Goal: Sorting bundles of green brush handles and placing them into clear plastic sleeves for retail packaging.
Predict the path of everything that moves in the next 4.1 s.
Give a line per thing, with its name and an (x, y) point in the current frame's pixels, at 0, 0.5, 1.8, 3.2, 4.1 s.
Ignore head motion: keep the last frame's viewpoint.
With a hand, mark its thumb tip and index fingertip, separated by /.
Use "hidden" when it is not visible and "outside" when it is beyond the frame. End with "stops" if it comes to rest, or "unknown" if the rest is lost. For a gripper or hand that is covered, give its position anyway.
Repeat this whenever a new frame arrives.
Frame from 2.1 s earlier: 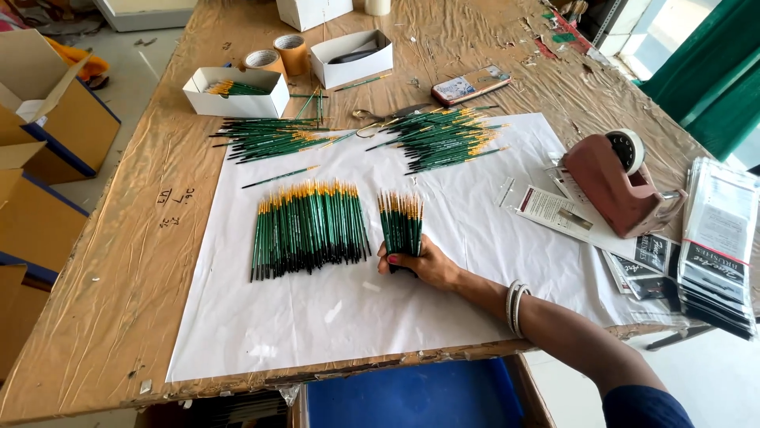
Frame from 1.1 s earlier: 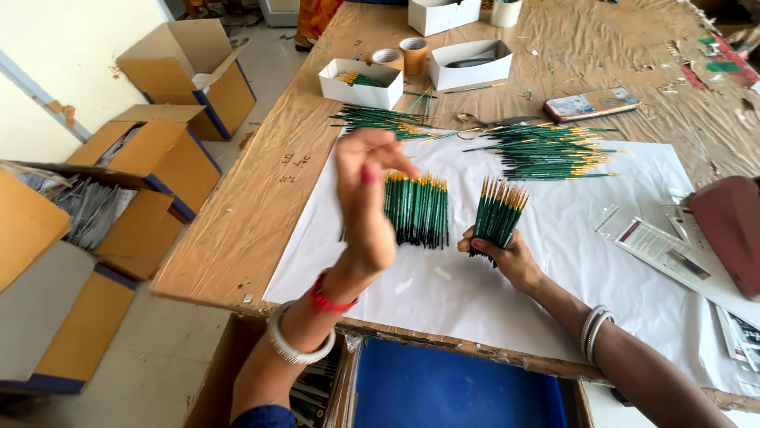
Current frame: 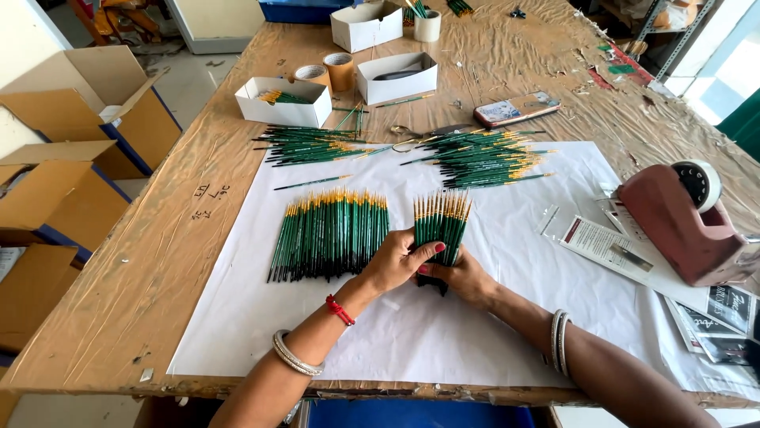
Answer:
bundle of green paintbrushes: (438, 238) (446, 237) (449, 248) (389, 257) (206, 305)
left hand: (440, 248)/(438, 247) (408, 214)/(413, 212) (421, 231)/(424, 232) (413, 232)/(410, 255) (236, 312)/(201, 292)
right hand: (420, 268)/(417, 266) (421, 266)/(410, 253) (428, 276)/(414, 266) (442, 261)/(426, 266) (401, 214)/(423, 220)

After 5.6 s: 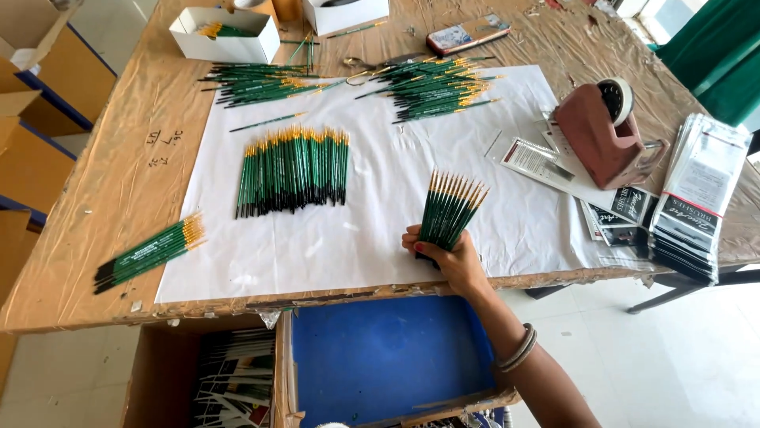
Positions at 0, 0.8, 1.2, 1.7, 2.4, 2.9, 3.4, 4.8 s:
bundle of green paintbrushes: (446, 219) (446, 224) (457, 226) (462, 228) (439, 218) (365, 239) (230, 259) (214, 258)
right hand: (420, 247)/(413, 232) (417, 252)/(409, 239) (424, 251)/(414, 234) (427, 253)/(417, 234) (430, 259)/(421, 249) (423, 257)/(407, 240) (433, 206)/(425, 208) (430, 214)/(425, 219)

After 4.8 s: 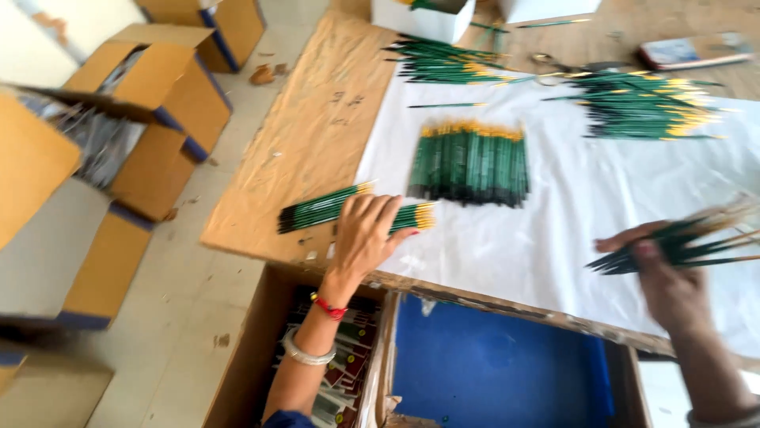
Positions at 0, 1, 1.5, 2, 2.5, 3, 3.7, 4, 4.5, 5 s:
bundle of green paintbrushes: (671, 241) (590, 254) (594, 257) (607, 259) (608, 257) (591, 244) (592, 241) (590, 240) (534, 246) (453, 244)
left hand: (418, 227)/(400, 197) (629, 293)/(637, 283) (590, 224)/(593, 218) (609, 230)/(606, 221) (638, 244)/(625, 235) (637, 233)/(627, 234) (659, 259)/(647, 254) (658, 256)/(643, 253) (552, 243)/(537, 242) (477, 267)/(452, 233)
right hand: (633, 240)/(621, 242) (568, 283)/(578, 260) (570, 287)/(559, 273) (575, 284)/(563, 267) (575, 286)/(567, 269) (585, 286)/(573, 268) (578, 290)/(567, 275) (579, 293)/(569, 269) (585, 292)/(572, 259) (581, 200)/(579, 209)

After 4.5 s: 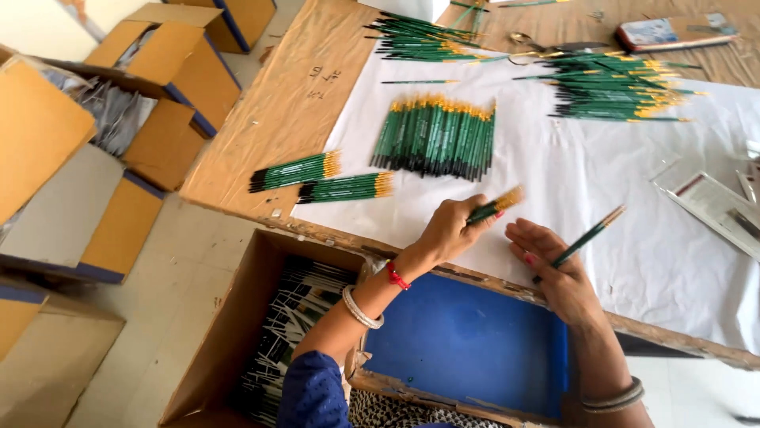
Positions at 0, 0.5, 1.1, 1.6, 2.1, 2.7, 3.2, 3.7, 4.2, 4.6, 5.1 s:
bundle of green paintbrushes: (484, 212) (411, 209) (397, 201) stops
bundle of green paintbrushes: hidden hidden hidden (498, 128) (600, 230) (579, 230) (580, 226) (588, 225) (587, 226) (587, 227) (595, 229)
left hand: (493, 207)/(484, 206) (426, 229)/(406, 197) (380, 344)/(436, 351) unknown
right hand: (525, 255)/(516, 224) (530, 168)/(530, 177) (480, 122)/(518, 114) (487, 119)/(503, 122) (576, 227)/(570, 224) (546, 261)/(557, 233) (552, 258)/(542, 245) (557, 256)/(544, 241) (555, 260)/(544, 244) (555, 259)/(544, 245) (558, 257)/(547, 236)

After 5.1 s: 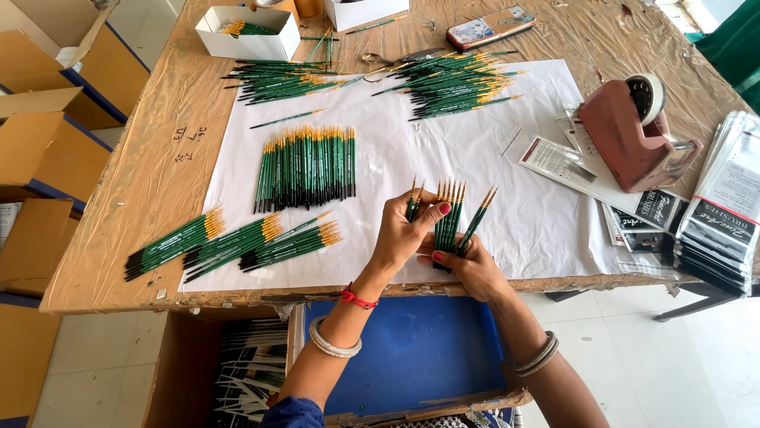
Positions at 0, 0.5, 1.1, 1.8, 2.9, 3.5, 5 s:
bundle of green paintbrushes: (448, 222) (451, 221) (450, 245) (443, 225) (425, 213) (303, 274) (382, 248)
single green paintbrush: hidden (431, 217) (500, 85) (505, 106) stops
left hand: (444, 204)/(442, 205) (428, 195)/(431, 194) (491, 118)/(491, 82) (450, 204)/(444, 206) (446, 209)/(447, 202) (319, 247)/(332, 269) (385, 249)/(373, 250)
right hand: (433, 253)/(421, 238) (436, 251)/(422, 238) (433, 267)/(419, 261) (431, 255)/(423, 244) (429, 259)/(419, 242) (371, 171)/(385, 175) (426, 263)/(419, 247)

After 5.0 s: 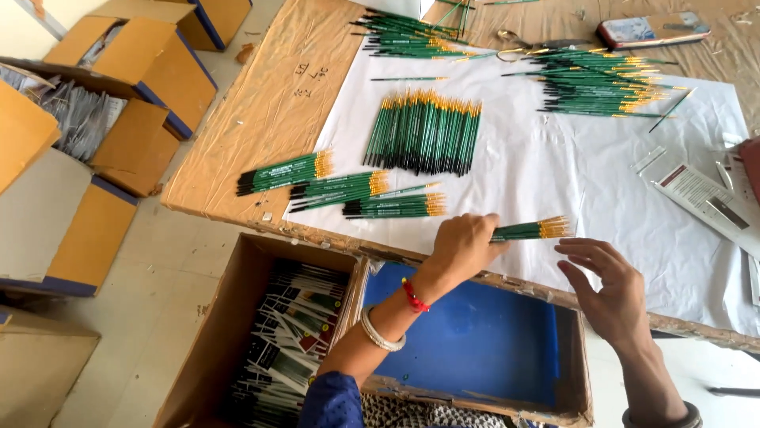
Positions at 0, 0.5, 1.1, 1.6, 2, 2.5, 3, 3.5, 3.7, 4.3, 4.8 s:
bundle of green paintbrushes: (513, 232) (493, 221) stops
single green paintbrush: hidden hidden (389, 214) (403, 216) (404, 203) (499, 230) (615, 257) (613, 258) (613, 251) stops
blue plastic tray with taped rim: (461, 336) (461, 336) (460, 336) (458, 333) (470, 333) (484, 359) (524, 357) stops
small metal blade: (729, 215) (729, 215) (729, 215) (729, 215) (729, 215) (729, 215) (729, 215) (725, 217) (706, 224) (591, 265) (595, 270)
left hand: (509, 233)/(493, 229) (501, 245)/(479, 214) (365, 216)/(363, 211) (364, 221)/(364, 218) (359, 227)/(358, 224) (454, 258)/(454, 255) (579, 275)/(578, 266) (574, 272)/(572, 263) (576, 271)/(574, 262) (576, 271)/(573, 264) (574, 273)/(568, 267)
right hand: (563, 262)/(560, 242) (562, 300)/(560, 283) (564, 355)/(584, 344) (569, 367)/(582, 357) (585, 379)/(602, 369) (616, 397)/(641, 378) outside/(758, 319) (725, 229)/(748, 225) (707, 242)/(719, 232) (595, 272)/(594, 260) (593, 275)/(594, 263)

